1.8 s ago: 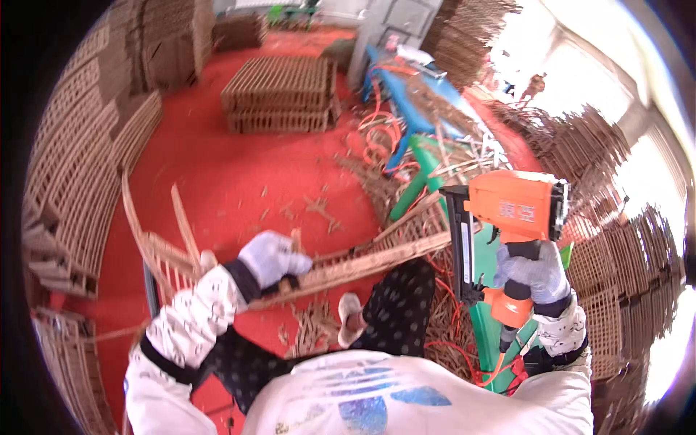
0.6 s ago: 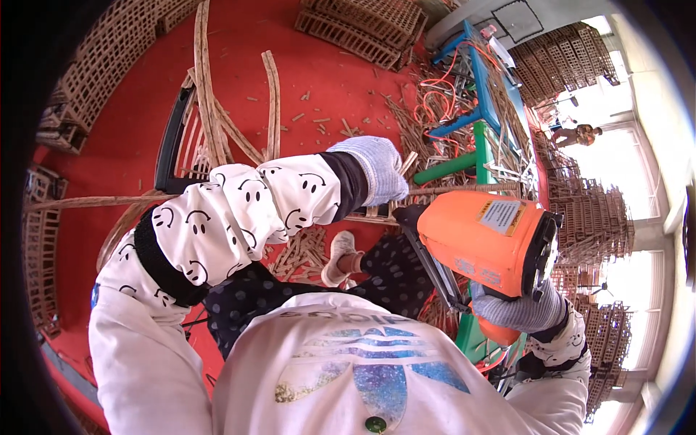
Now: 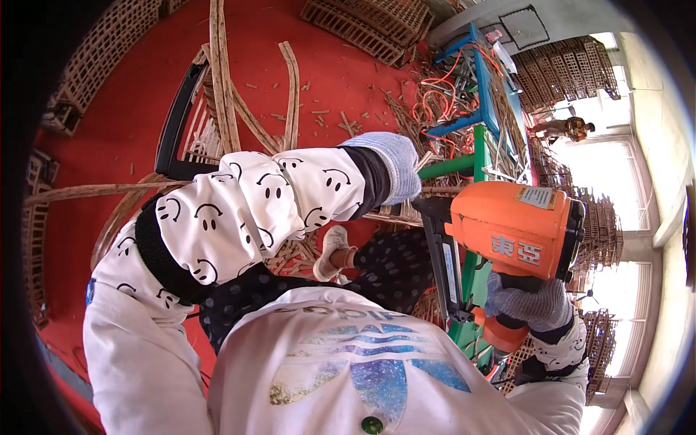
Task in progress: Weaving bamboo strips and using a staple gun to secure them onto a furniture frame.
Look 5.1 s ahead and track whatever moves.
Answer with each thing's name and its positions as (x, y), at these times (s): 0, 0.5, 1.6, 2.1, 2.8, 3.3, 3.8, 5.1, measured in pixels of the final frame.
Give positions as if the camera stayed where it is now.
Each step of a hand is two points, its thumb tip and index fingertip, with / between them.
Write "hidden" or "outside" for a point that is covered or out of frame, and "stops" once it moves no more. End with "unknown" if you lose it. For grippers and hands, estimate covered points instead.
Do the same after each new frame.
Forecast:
orange pneumatic staple gun: (500, 248) (496, 251) (530, 273) (514, 267) (499, 261) stops
woven basket with black metal frame: (326, 201) (328, 200) (426, 207) (410, 226) (421, 186) (421, 186) (428, 177) (382, 209)
yellow-handled cutting pliers: hidden hidden hidden hidden hidden (480, 314) hidden (422, 216)
left hand: (413, 189)/(391, 188) (415, 187)/(390, 189) (407, 181)/(380, 190) (381, 224)/(411, 209) (401, 189)/(408, 147) (368, 126)/(379, 103) (415, 139)/(415, 134) (419, 157)/(409, 173)
right hand: (492, 293)/(489, 266) (489, 301)/(484, 273) (530, 275)/(526, 276) (499, 246)/(507, 242) (508, 222)/(520, 214) (485, 317)/(497, 318) (515, 289)/(519, 283) (439, 232)/(435, 194)

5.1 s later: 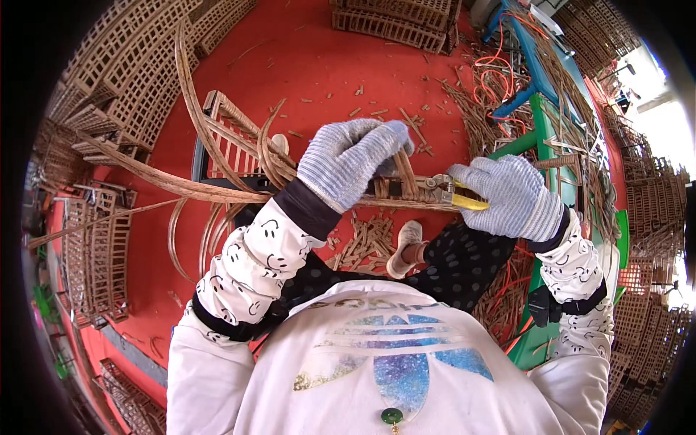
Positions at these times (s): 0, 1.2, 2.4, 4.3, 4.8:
woven basket with black metal frame: (375, 190) (455, 168) (426, 164) hidden hidden
yellow-handled cutting pliers: (451, 196) hidden (564, 315) stops
long bamboo strip: hidden (257, 50) (464, 65) hidden hidden
left hand: (397, 131)/(404, 150) (344, 117)/(341, 91) (417, 135)/(408, 118) unknown
right hand: (468, 211)/(457, 169) (544, 276)/(549, 217) (426, 109)/(417, 104) (372, 216)/(363, 212) (375, 212)/(366, 207)

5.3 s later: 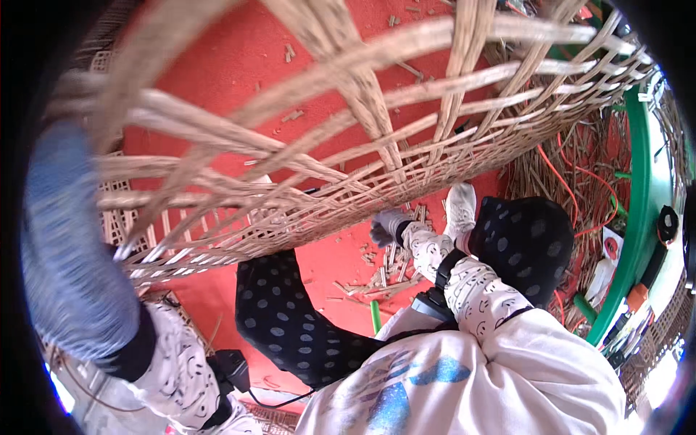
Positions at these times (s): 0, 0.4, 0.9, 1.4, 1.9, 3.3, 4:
woven basket with black metal frame: (348, 163) (374, 433) outside outside outside outside (352, 434)
right hand: (372, 217)/(371, 226) outside unknown

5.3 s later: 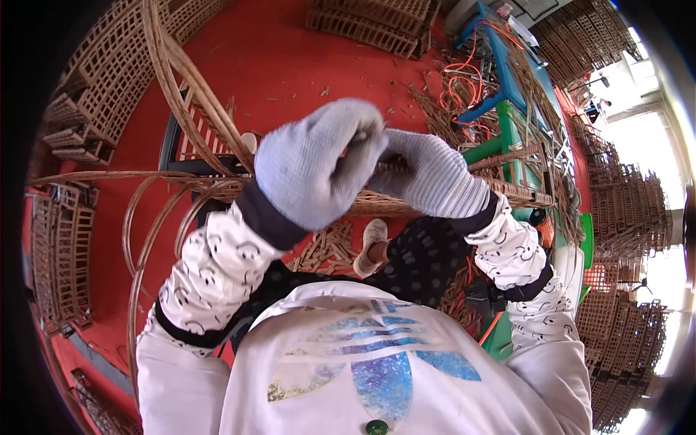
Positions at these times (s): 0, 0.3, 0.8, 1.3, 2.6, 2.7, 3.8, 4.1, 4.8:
woven basket with black metal frame: (364, 194) (340, 192) (331, 192) (348, 195) (347, 186) (345, 187) (379, 183) (385, 192) (352, 191)
long bamboo strip: hidden (368, 167) (372, 168) (371, 174) (350, 155) (350, 157) (354, 157) (341, 164) (362, 169)
left hand: (368, 145)/(362, 130) (346, 220)/(352, 193) (355, 230)/(354, 221) (371, 209)/(371, 198) (317, 198)/(327, 188) (319, 201)/(327, 186) (344, 190)/(338, 158) (330, 182)/(334, 165) (348, 182)/(350, 186)
right hand: (375, 183)/(379, 163) (377, 184)/(381, 159) (377, 188)/(380, 164) (376, 192)/(377, 165) (372, 188)/(372, 168) (371, 188)/(370, 167) (363, 186)/(363, 164) (357, 182)/(359, 168) unknown

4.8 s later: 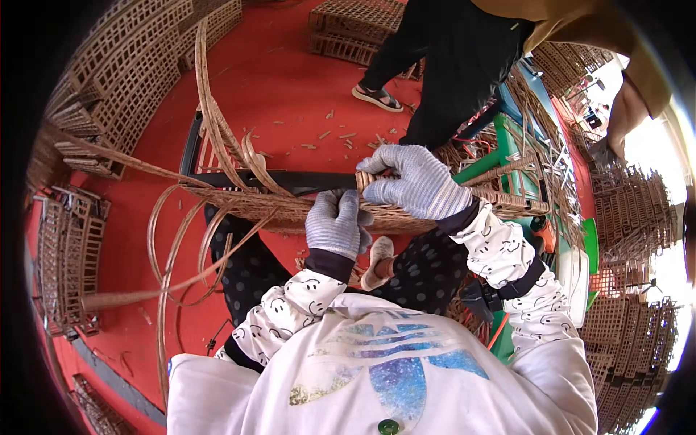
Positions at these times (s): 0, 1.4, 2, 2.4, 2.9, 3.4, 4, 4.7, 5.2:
orange pneumatic staple gun: (557, 239) (557, 239) (557, 239) (538, 248) (582, 249) (506, 255) (488, 250) (487, 234) (566, 256)
woven basket with black metal frame: (353, 201) (388, 192) (446, 209) (406, 193) (385, 194) (369, 206) (363, 204) (361, 202) (418, 193)
long bamboo strip: (362, 181) (364, 155) (371, 179) (375, 195) (382, 198) (393, 211) hidden hidden (378, 188)
left hand: (350, 192)/(352, 197) (369, 173)/(367, 169) (376, 179)/(368, 186) (382, 183)/(373, 188) (386, 185)/(379, 184) (393, 196)/(382, 197) (395, 200)/(382, 200) (397, 193)/(385, 194) (386, 212)/(377, 185)

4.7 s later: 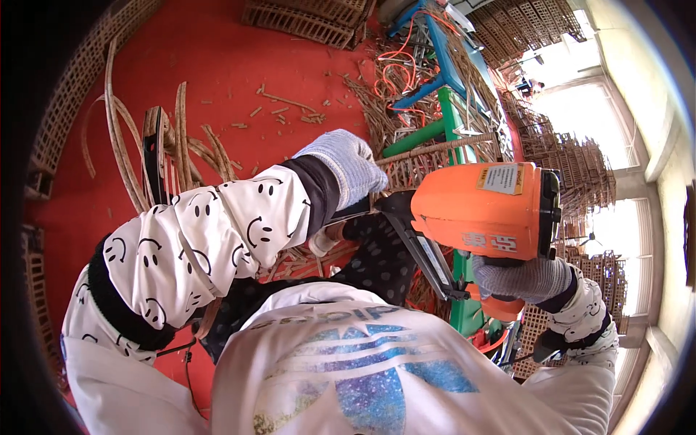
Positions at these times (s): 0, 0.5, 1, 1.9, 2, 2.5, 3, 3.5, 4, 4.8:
orange pneumatic staple gun: (478, 226) (523, 227) (492, 217) stops
woven basket with black metal frame: (337, 196) (397, 182) (414, 183) (413, 191) (415, 188) (408, 204) (404, 191) (374, 186) (409, 174) (381, 180)
yellow-handled cutting pliers: (490, 284) (490, 284) (490, 284) (521, 209) (489, 185) (435, 190) (423, 185) (433, 182) (429, 175) (418, 173)
left hand: (378, 184)/(363, 185) (373, 208)/(353, 175) (334, 190)/(369, 162) (371, 171)/(367, 162) (374, 172)/(369, 163) (371, 180)/(370, 169) (369, 167)/(366, 158) (417, 141)/(422, 113) unknown
right hand: (478, 277)/(469, 255) (513, 227)/(516, 224) (505, 241)/(502, 249) (500, 209)/(510, 201) (471, 204)/(485, 180) (421, 215)/(425, 166) (416, 210)/(416, 161) (422, 203)/(428, 160) (418, 200)/(424, 151) (411, 193)/(418, 151)

